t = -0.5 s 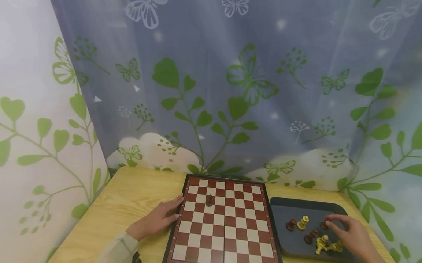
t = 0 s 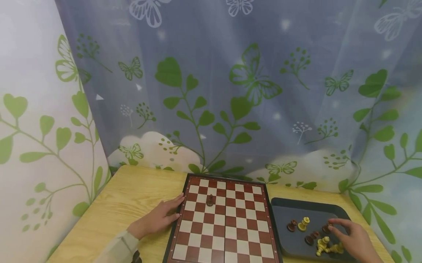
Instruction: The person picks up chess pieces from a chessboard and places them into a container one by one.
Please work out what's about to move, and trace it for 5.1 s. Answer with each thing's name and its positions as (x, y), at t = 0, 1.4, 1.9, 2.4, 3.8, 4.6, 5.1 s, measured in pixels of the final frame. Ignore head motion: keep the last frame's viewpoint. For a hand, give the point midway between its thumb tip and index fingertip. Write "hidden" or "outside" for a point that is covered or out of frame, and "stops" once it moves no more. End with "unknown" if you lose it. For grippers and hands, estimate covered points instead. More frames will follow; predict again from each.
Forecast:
dark brown chess piece: (210, 200) (210, 200) (210, 200) (210, 200) (260, 211) (304, 233) (317, 238)
right hand: (319, 219) (284, 210) (233, 193) (211, 192) (257, 203) (301, 221) (315, 227)

